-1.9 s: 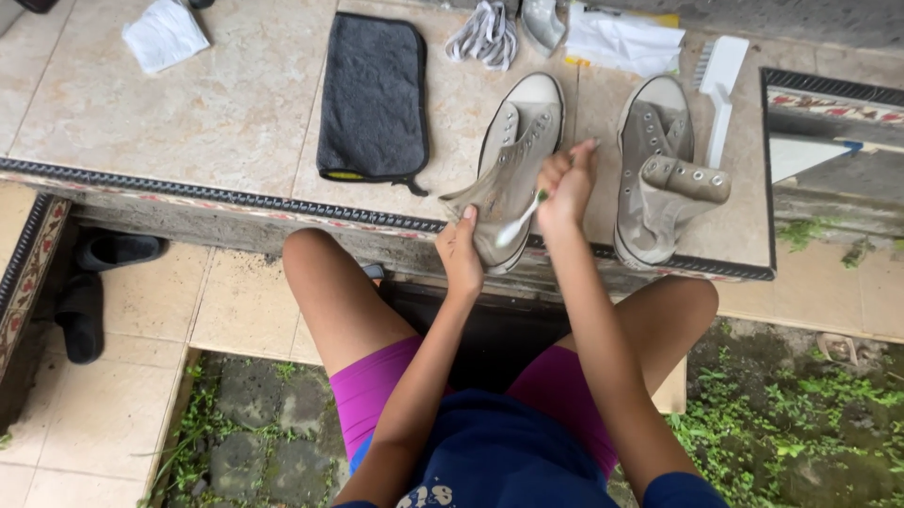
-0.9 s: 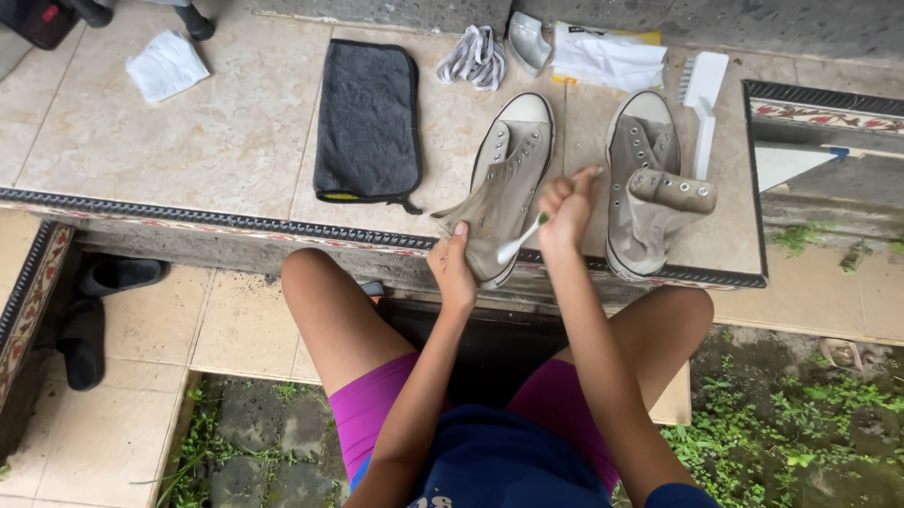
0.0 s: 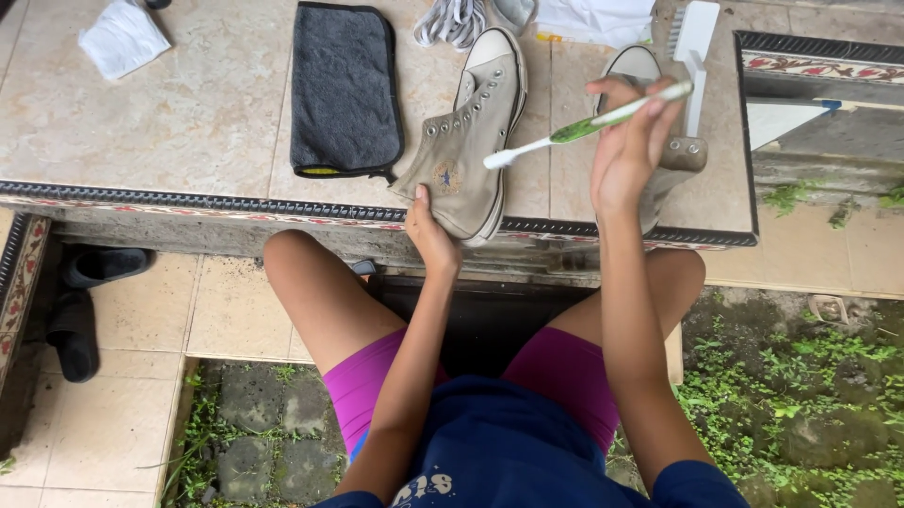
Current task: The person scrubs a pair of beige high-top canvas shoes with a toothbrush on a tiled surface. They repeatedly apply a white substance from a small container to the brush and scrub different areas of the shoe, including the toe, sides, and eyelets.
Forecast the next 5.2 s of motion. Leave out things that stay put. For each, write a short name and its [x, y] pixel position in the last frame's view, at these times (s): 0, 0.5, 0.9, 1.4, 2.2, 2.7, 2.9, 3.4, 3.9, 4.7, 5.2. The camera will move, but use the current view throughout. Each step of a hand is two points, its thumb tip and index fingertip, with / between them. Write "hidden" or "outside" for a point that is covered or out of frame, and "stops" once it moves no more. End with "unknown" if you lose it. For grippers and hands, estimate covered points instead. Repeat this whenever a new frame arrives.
beige high-top canvas shoe: [470, 141] [466, 139] [466, 138] [472, 144] [506, 146] [508, 144] [508, 145] [501, 152] [495, 161] [496, 161] [490, 151]
white and green toothbrush: [582, 128] [530, 209] [532, 210] [513, 228] [575, 124] [567, 117] [563, 115] [507, 145] [573, 154] [553, 171] [577, 167]
left hand: [421, 188]/[436, 204] [423, 178]/[432, 167] [419, 173]/[426, 164] [435, 171]/[450, 171] [488, 206]/[524, 165] [514, 181]/[540, 154] [532, 200]/[511, 191] [525, 219]/[493, 196] [498, 232]/[480, 200] [502, 193]/[499, 198] [504, 159]/[496, 170]
right hand: [658, 102]/[645, 92] [558, 235]/[560, 219] [548, 228]/[544, 221] [528, 235]/[521, 230] [539, 168]/[558, 159] [540, 167]/[566, 169] [542, 165]/[560, 167] [515, 180]/[542, 171] [538, 210]/[559, 207] [504, 228]/[538, 215] [514, 218]/[550, 211]

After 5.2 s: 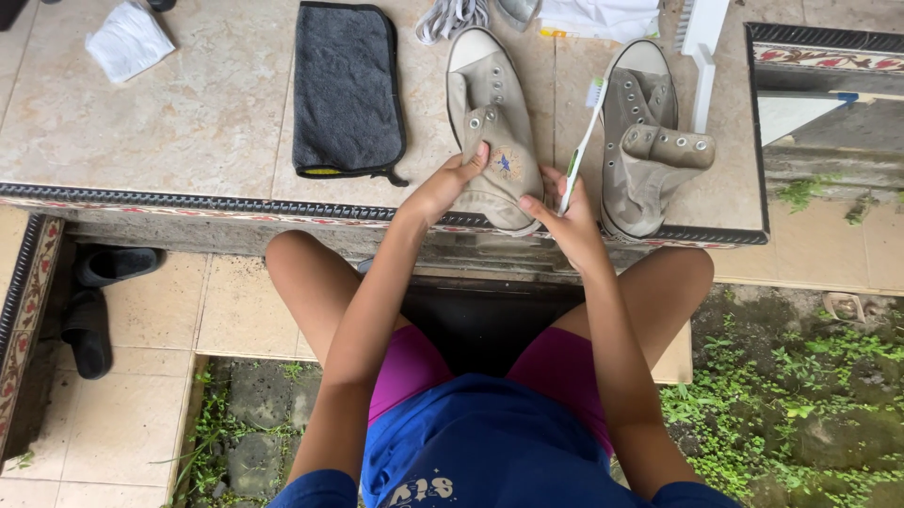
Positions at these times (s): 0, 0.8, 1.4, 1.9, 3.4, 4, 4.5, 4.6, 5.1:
white and green toothbrush: [582, 147] [613, 73] outside outside [567, 176] [562, 240] [563, 254] [562, 233] [552, 216]
left hand: [508, 138]/[501, 153] [480, 152]/[490, 162] [470, 156]/[496, 155] [468, 160]/[489, 204] [471, 160]/[475, 173] [465, 167]/[469, 181] [459, 167]/[465, 179] [458, 169]/[465, 179] [467, 157]/[476, 168]
right hand: [519, 200]/[556, 193] [596, 102]/[578, 111] [565, 9]/outside outside/[534, 5] [582, 206]/[577, 189] [566, 253]/[562, 245] [568, 269]/[566, 262] [571, 246]/[564, 242] [560, 232]/[553, 223]

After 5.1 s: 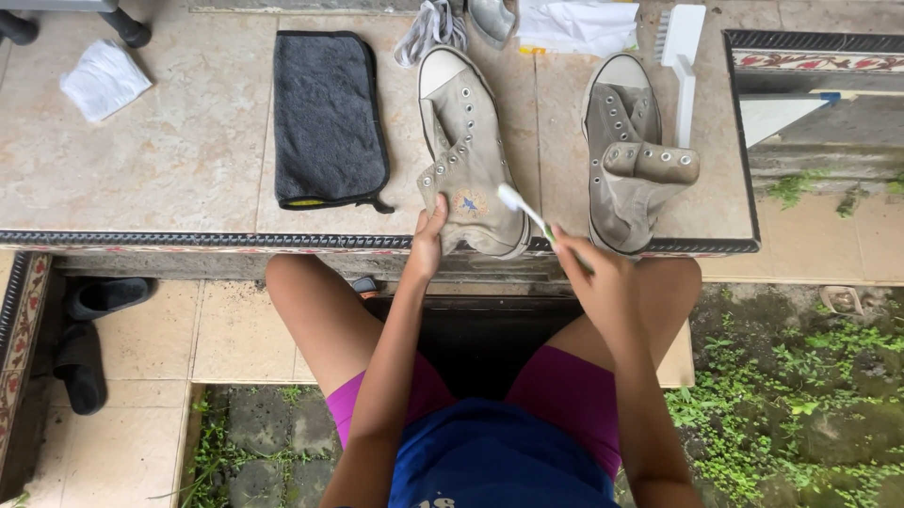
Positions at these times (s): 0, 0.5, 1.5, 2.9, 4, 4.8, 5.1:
white and green toothbrush: [548, 233] [549, 214] [548, 214] [541, 216] [556, 249] [536, 209] [544, 238]
right hand: [557, 249]/[550, 240] [557, 235]/[553, 222] [556, 234]/[552, 223] [543, 234]/[541, 219] [568, 269]/[565, 257] [543, 230]/[542, 218] [551, 260]/[553, 250]

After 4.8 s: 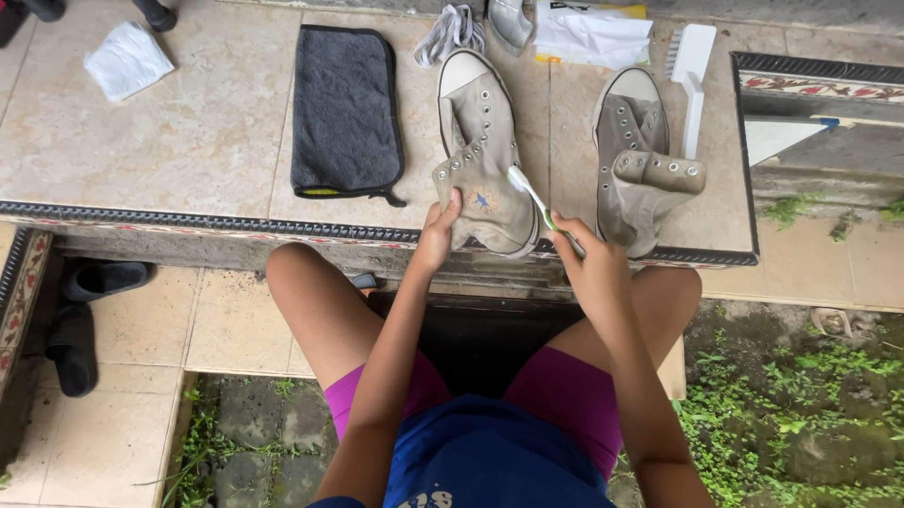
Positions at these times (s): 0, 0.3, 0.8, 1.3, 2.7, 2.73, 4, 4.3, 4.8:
white and green toothbrush: [547, 216] [553, 245] [556, 240] [552, 239] [550, 236] [548, 229] [545, 261] [547, 244] [544, 249]
right hand: [553, 237]/[552, 225] [559, 266]/[561, 257] [561, 260]/[561, 253] [558, 261]/[557, 250] [553, 254]/[552, 245] [551, 251]/[551, 241] [550, 284]/[550, 272] [547, 263]/[551, 251] [546, 269]/[546, 256]

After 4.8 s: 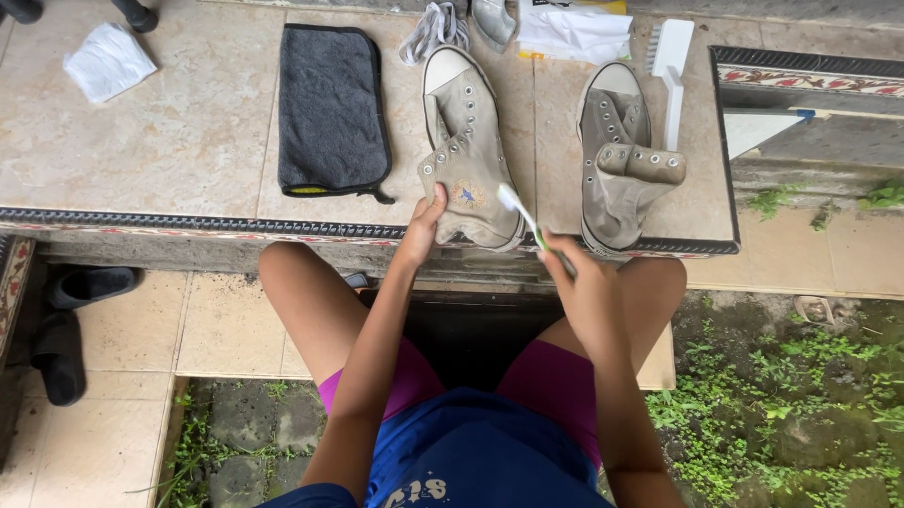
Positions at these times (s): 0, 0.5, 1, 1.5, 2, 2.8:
white and green toothbrush: [540, 237] [539, 238] [541, 249] [543, 249] [546, 254] [529, 216]
right hand: [541, 257]/[542, 244] [541, 256]/[543, 244] [545, 268]/[546, 258] [549, 269]/[550, 257] [552, 275]/[554, 260] [531, 235]/[530, 224]

